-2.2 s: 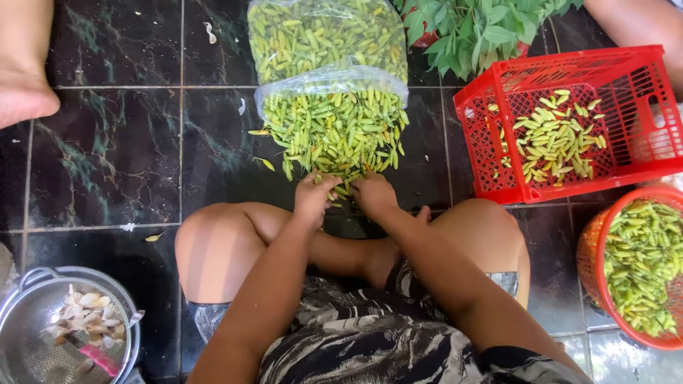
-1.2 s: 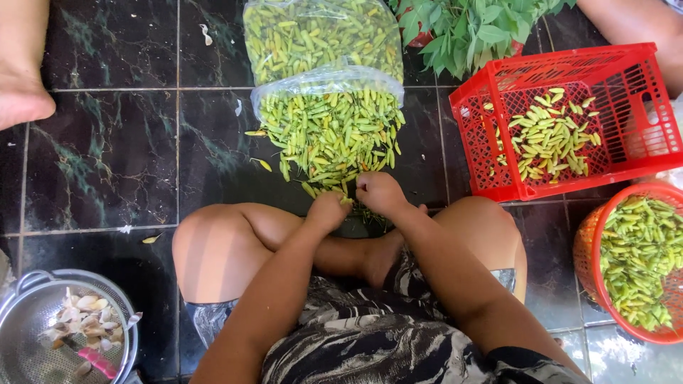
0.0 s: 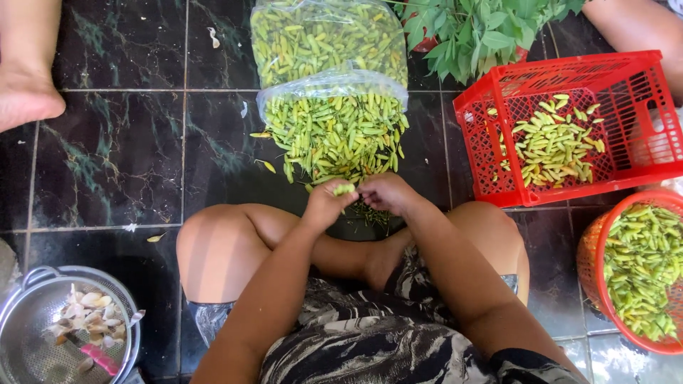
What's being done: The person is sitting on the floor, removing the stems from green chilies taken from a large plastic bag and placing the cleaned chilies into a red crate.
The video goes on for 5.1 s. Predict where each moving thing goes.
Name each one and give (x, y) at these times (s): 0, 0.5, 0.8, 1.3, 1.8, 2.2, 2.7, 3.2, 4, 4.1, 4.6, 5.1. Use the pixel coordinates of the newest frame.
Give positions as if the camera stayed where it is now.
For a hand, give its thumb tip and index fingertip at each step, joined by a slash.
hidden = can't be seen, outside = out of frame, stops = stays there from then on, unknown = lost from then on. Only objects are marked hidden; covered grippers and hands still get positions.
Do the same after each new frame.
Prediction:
handful of green chilies: (343, 190) (334, 197) (344, 195) (335, 193) (342, 199) (341, 187) (360, 201) (394, 191) hidden hidden hidden hidden
handful of green chilies: hidden hidden hidden hidden hidden hidden hidden hidden hidden hidden (331, 196) (322, 183)
left hand: (359, 196)/(352, 187) (346, 186)/(341, 184) (356, 202)/(349, 195) (341, 178)/(338, 181) (346, 188)/(342, 190) (350, 186)/(350, 182) (378, 196)/(382, 186) (422, 218)/(417, 172) (316, 180)/(309, 170) (322, 183)/(315, 173) (338, 202)/(334, 198) (325, 188)/(325, 178)
right hand: (359, 184)/(362, 191) (357, 186)/(361, 188) (353, 187)/(357, 193) (371, 199)/(366, 197) (359, 195)/(361, 197) (363, 195)/(368, 205) (367, 175)/(359, 182) (402, 166)/(396, 161) (338, 193)/(352, 201) (343, 193)/(348, 200) (335, 192)/(340, 195) (345, 210)/(350, 207)

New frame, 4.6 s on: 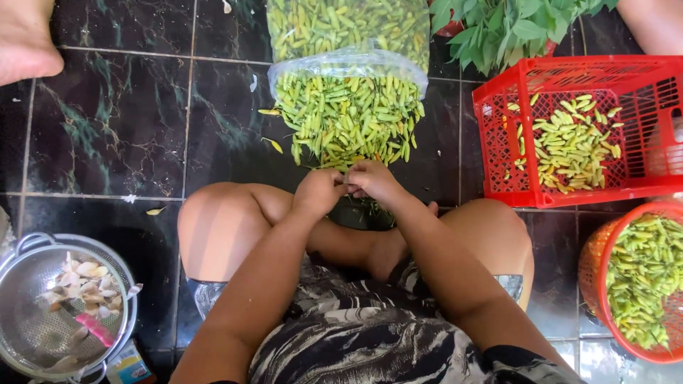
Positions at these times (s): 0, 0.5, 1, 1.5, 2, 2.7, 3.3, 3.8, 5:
handful of green chilies: (339, 180) (331, 166) (334, 170) (325, 181) (339, 174) (327, 171) (334, 169) (325, 170) (328, 172)
left hand: (347, 187)/(341, 182) (334, 171)/(334, 161) (340, 173)/(334, 175) (327, 165)/(327, 164) (344, 175)/(342, 173) (338, 165)/(336, 157) (335, 164)/(338, 167) (325, 150)/(328, 157) (340, 171)/(339, 164)
right hand: (343, 176)/(347, 179) (350, 195)/(355, 193) (345, 180)/(345, 177) (336, 185)/(339, 183) (353, 166)/(354, 174) (359, 182)/(361, 178) (345, 180)/(344, 177) (344, 174)/(348, 174) (369, 174)/(366, 170)

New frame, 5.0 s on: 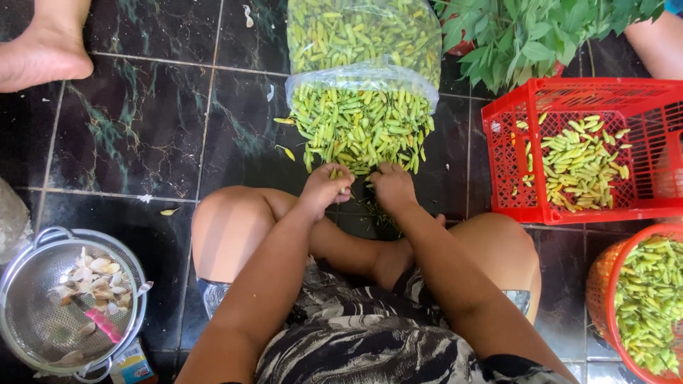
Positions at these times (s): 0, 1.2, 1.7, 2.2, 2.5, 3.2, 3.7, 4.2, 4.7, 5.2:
handful of green chilies: (338, 181) (338, 178) (339, 178) (344, 180) (339, 186) (350, 187) (341, 187) (354, 187) (347, 190) (354, 192)
left hand: (351, 180)/(349, 174) (341, 166)/(349, 156) (356, 183)/(348, 174) (352, 186)/(352, 179) (350, 177)/(349, 175) (360, 195)/(354, 193) (354, 183)/(351, 179) (363, 194)/(357, 190) (359, 189)/(357, 180) (366, 203)/(359, 192)
right hand: (378, 184)/(376, 180) (371, 186)/(367, 184) (364, 171)/(366, 172) (366, 178)/(361, 176) (378, 180)/(374, 175) (362, 176)/(359, 177) (383, 187)/(379, 189) (365, 182)/(365, 180) (385, 196)/(379, 194) (373, 186)/(370, 186)

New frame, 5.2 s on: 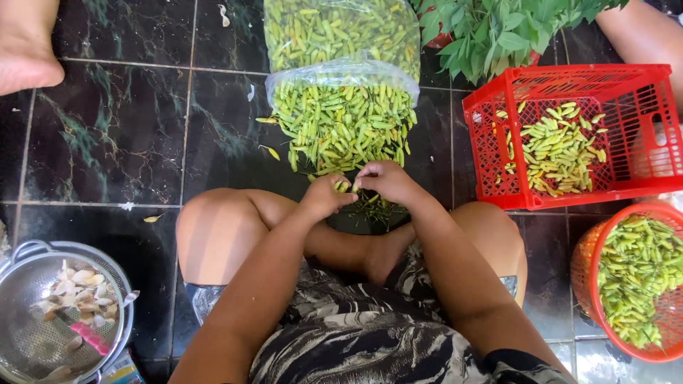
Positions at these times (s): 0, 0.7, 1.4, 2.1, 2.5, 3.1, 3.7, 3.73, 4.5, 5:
handful of green chilies: (343, 187) (326, 187) (344, 189) (339, 186) (333, 188) (338, 191) (341, 189) (340, 189) (343, 189) (338, 180)
left hand: (355, 198)/(347, 187) (341, 172)/(342, 162) (360, 196)/(361, 191) (352, 189)/(347, 183) (343, 179)/(344, 170) (350, 188)/(347, 182) (358, 189)/(353, 182) (356, 186)/(352, 179) (354, 195)/(351, 188) (354, 175)/(351, 166)
right hand: (361, 180)/(358, 181) (370, 197)/(371, 198) (363, 181)/(364, 187) (356, 181)/(354, 179) (383, 188)/(388, 189) (379, 178)/(378, 179) (366, 185)/(368, 183) (369, 186)/(372, 187) (356, 175)/(357, 185) (354, 162)/(338, 168)

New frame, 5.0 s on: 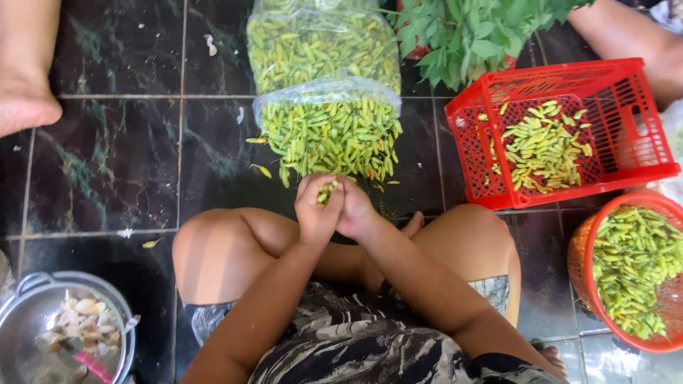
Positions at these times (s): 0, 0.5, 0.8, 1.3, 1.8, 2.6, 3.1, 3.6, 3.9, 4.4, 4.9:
handful of green chilies: (327, 192) (368, 194) (526, 132) hidden hidden hidden hidden hidden hidden hidden hidden
left hand: (340, 186)/(337, 178) (394, 211)/(393, 188) (343, 173)/(341, 153) (339, 202)/(335, 194) (345, 198)/(337, 191) (343, 199)/(342, 199) (334, 190)/(337, 197) (322, 184)/(327, 189) (319, 182)/(326, 186) (342, 200)/(339, 195) (334, 191)/(340, 191)
right hand: (343, 173)/(328, 180) (371, 168)/(366, 173) (542, 125)/(532, 119) (368, 177)/(371, 170) (359, 186)/(357, 181) (351, 197)/(357, 207) (349, 195)/(342, 196) (338, 196)/(336, 192) (336, 201)/(335, 193) (347, 194)/(347, 191) (392, 183)/(389, 183)

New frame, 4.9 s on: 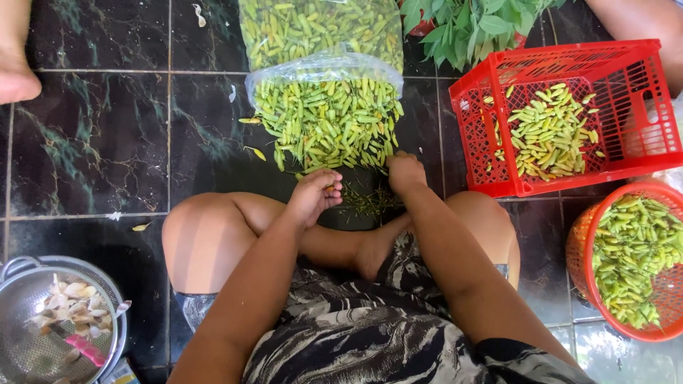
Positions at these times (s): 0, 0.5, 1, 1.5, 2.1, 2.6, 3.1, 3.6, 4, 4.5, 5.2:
left hand: (334, 175)/(341, 175) (354, 202)/(347, 198) (339, 166)/(338, 171) (342, 183)/(341, 182) (330, 176)/(334, 178) (347, 186)/(341, 186) (349, 201)/(344, 204) (341, 181)/(337, 185) (339, 181)/(335, 184) (326, 171)/(331, 181) (323, 169)/(323, 178)
right hand: (393, 168)/(390, 168) (352, 189)/(351, 192) (356, 178)/(357, 180) (349, 186)/(352, 194) (374, 154)/(376, 139) (370, 164)/(373, 163) (348, 173)/(349, 176) (356, 176)/(357, 172) (343, 183)/(344, 178) (342, 179)/(337, 177) (347, 180)/(352, 183)

